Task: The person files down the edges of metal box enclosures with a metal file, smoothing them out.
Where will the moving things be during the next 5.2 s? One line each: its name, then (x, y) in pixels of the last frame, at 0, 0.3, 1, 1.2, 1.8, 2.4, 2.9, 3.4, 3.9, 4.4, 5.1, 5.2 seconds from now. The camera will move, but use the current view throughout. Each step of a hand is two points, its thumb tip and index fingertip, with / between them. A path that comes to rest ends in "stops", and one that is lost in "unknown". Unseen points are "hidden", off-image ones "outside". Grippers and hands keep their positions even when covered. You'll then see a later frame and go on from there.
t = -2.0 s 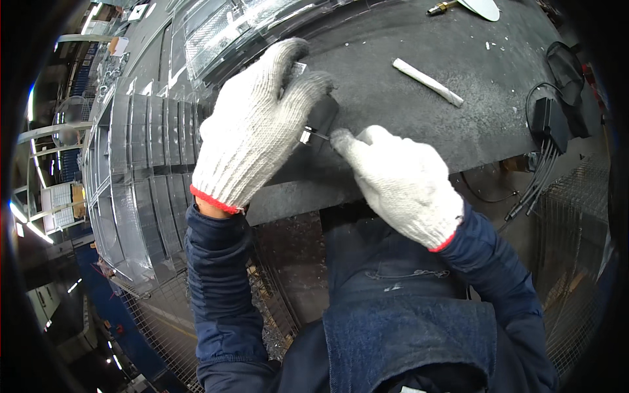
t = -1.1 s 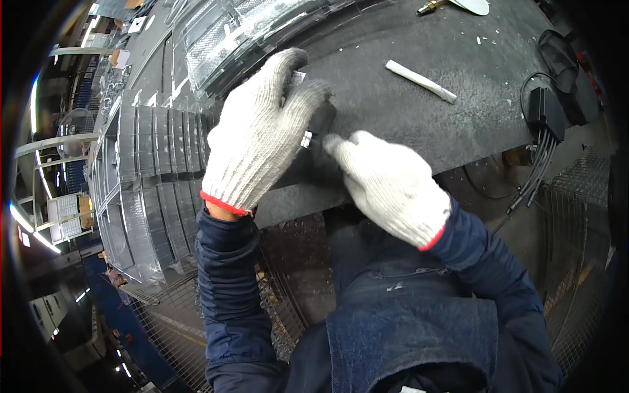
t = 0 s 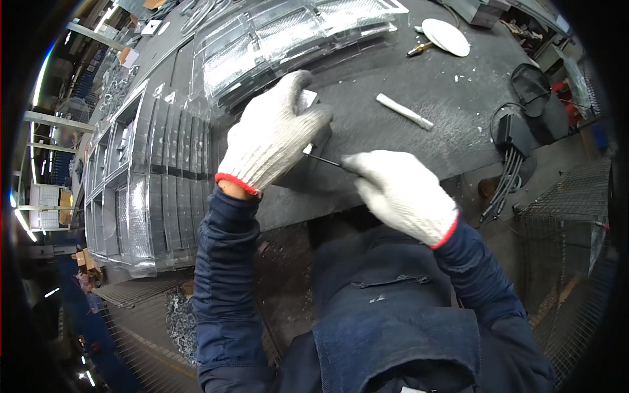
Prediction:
square metal box enclosure: (307, 138) (296, 139) (271, 156) (269, 158) (274, 153) (274, 156) (276, 157) (273, 157) (278, 155) (273, 169) (281, 148) (291, 147)
metal file with handle: (336, 164) (371, 157) (378, 143) stops
white sanding stick: (405, 111) (405, 111) (302, 189) (290, 177) hidden hidden (298, 188) (295, 185) (292, 182) (290, 180) (288, 183) (296, 183)
left hand: (327, 108)/(307, 76) (296, 145)/(265, 109) (265, 163)/(252, 139) (264, 163)/(249, 139) (275, 167)/(260, 140) (275, 165)/(259, 140) (276, 168)/(261, 142) (274, 168)/(258, 141) (282, 168)/(269, 139) (291, 209)/(242, 183) (275, 152)/(260, 129) (279, 157)/(266, 130)
right hand: (362, 178)/(351, 159) (385, 161)/(382, 144) (325, 202)/(321, 186) (315, 188)/(304, 175) (301, 198)/(293, 181) (300, 189)/(297, 178) (312, 194)/(313, 181) (302, 187)/(298, 176) (302, 197)/(303, 184) (299, 187)/(299, 177) (306, 186)/(303, 172) (310, 198)/(307, 185)

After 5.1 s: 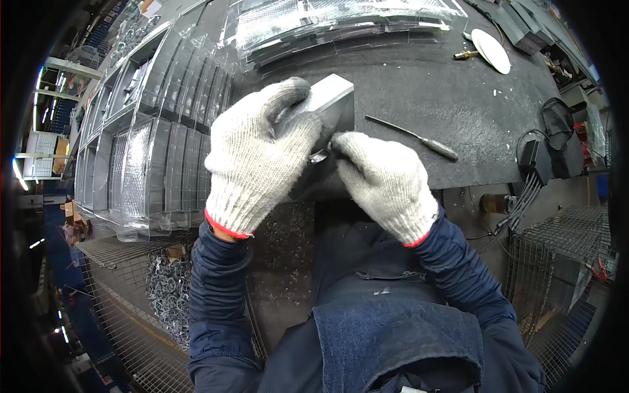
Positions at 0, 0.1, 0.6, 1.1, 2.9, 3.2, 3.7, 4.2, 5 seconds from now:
square metal box enclosure: (322, 116) (331, 118) (335, 119) (348, 111) (329, 126) (346, 119) (348, 120) (348, 119) (354, 133)
white sanding stick: (320, 155) (330, 157) (339, 158) (339, 148) (328, 156) (340, 161) (353, 167) (351, 169) (347, 172)
left hand: (316, 118)/(301, 90) (317, 125)/(306, 94) (331, 120)/(316, 92) (342, 103)/(333, 75) (329, 116)/(310, 88) (344, 128)/(323, 96) (344, 133)/(324, 93) (337, 129)/(321, 87) (342, 144)/(325, 109)
right hand: (337, 163)/(338, 147) (341, 176)/(340, 162) (356, 178)/(356, 165) (351, 173)/(352, 162) (348, 169)/(347, 159) (350, 171)/(352, 155) (368, 173)/(366, 160) (349, 161)/(353, 148) (358, 175)/(360, 160)

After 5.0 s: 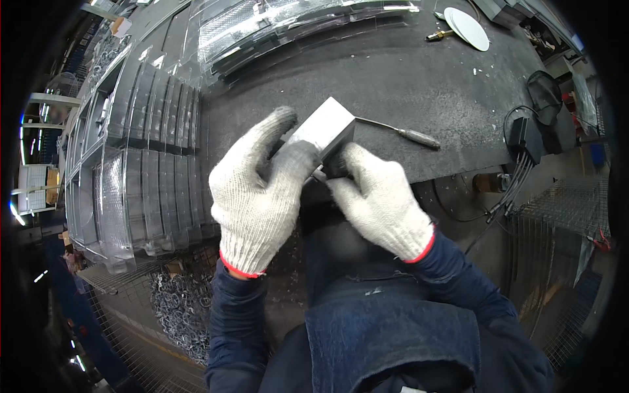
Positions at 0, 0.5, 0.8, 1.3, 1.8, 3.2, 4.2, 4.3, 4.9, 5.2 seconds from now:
square metal box enclosure: (319, 136) (286, 142) (304, 118) (314, 111) (314, 115) (267, 140) (268, 136) (264, 145) (293, 155) (290, 149)
white sanding stick: (320, 176) (309, 161) (314, 149) (317, 147) (323, 155) (285, 145) (309, 151) (317, 164) (310, 160) (304, 155)
left hand: (307, 149)/(287, 115) (295, 188)/(251, 157) (299, 118)/(268, 84) (308, 108)/(289, 87) (309, 113)/(290, 92) (226, 134)/(223, 128) (266, 160)/(233, 160) (248, 155)/(222, 143) (293, 103)/(293, 100) (304, 100)/(299, 91)
right hand: (333, 177)/(332, 162) (319, 188)/(321, 168) (330, 149)/(328, 137) (349, 160)/(335, 135) (359, 178)/(348, 159) (321, 182)/(307, 153) (337, 187)/(327, 155) (350, 183)/(337, 158) (347, 195)/(323, 166) (327, 173)/(306, 149)

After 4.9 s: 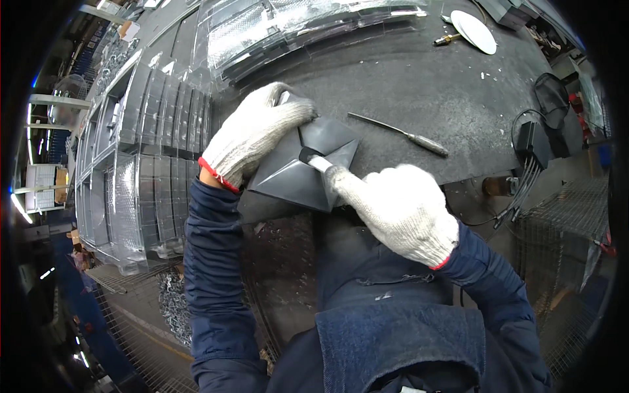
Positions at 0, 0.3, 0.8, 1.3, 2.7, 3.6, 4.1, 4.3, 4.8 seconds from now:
square metal box enclosure: (305, 159) (302, 153) (302, 152) (303, 151) (321, 150) (104, 211) stops
white sanding stick: (321, 165) (316, 159) (308, 151) (318, 158) (341, 166) (378, 139) (370, 144) stops
clear plastic tray: (307, 20) (307, 20) (307, 20) (307, 20) (307, 20) (307, 20) outside outside outside
left hand: (305, 108)/(305, 105) (316, 105)/(310, 96) (310, 101)/(313, 90) (298, 106)/(304, 106) (320, 102)/(298, 111) (127, 223)/(113, 213) (304, 17)/outside (314, 18)/(309, 15) (54, 95)/(57, 72)
right hand: (358, 199)/(334, 170) (338, 177)/(318, 153) (340, 178)/(318, 154) (340, 194)/(328, 167) (360, 198)/(350, 180) (406, 168)/(396, 144) (393, 172)/(387, 147) (390, 177)/(383, 154) (393, 172)/(384, 152)

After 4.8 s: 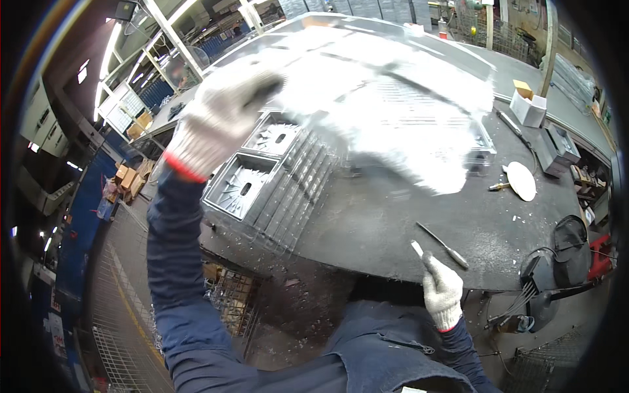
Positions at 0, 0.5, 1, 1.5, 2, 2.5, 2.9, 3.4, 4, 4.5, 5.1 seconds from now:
square metal box enclosure: hidden (417, 135) (417, 135) (417, 135) (419, 134) (411, 129) (395, 156) (376, 227) (389, 224) (393, 225) (379, 231)
metal file with handle: (443, 246) (443, 246) (443, 246) (443, 246) (443, 246) (443, 246) (440, 243) (436, 265) (431, 280) (451, 260) (411, 241)
white sanding stick: (418, 250) (415, 250) (414, 251) (468, 219) (471, 227) (469, 229) (473, 242) stops
clear plastic tray: (369, 98) (235, 155) (234, 155) (240, 148) stops
left hand: (266, 90)/(277, 78) (174, 196)/(186, 190) (172, 192)/(186, 185) (170, 166)/(185, 149) (405, 122)/(396, 114) (396, 113)/(384, 109) (363, 146)/(355, 121) (353, 211)/(356, 194) (358, 219)/(373, 197) (360, 224)/(378, 198) (377, 234)/(344, 211)
right hand: (426, 271)/(426, 254) (425, 272)/(423, 254) (425, 272)/(424, 255) (473, 246)/(478, 227) (474, 255)/(478, 233) (470, 256)/(476, 230) (443, 266)/(446, 246) (446, 275)/(446, 264) (437, 293)/(439, 281) (447, 276)/(447, 263) (413, 255)/(411, 243)

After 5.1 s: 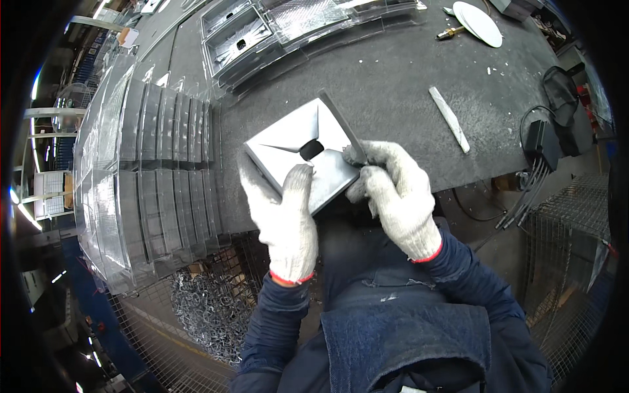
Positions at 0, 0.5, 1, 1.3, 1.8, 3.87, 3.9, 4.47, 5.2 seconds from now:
square metal box enclosure: (305, 152) (297, 156) (314, 152) (316, 151) (316, 148) (318, 135) stops
metal file with handle: (356, 147) (378, 194) (341, 186) (336, 181) (327, 170) (367, 185) (366, 184) (335, 180) (329, 178)
left hand: (298, 164)/(248, 150) (269, 138)/(256, 99) (299, 148)/(280, 100) (303, 145)/(283, 99) stops
right hand: (368, 168)/(358, 149) (396, 214)/(385, 185) (379, 217)/(359, 193) (373, 210)/(352, 185) (360, 199)/(342, 170) (373, 198)/(366, 170) (371, 200)/(364, 170) (367, 202)/(353, 182) (357, 201)/(338, 178)

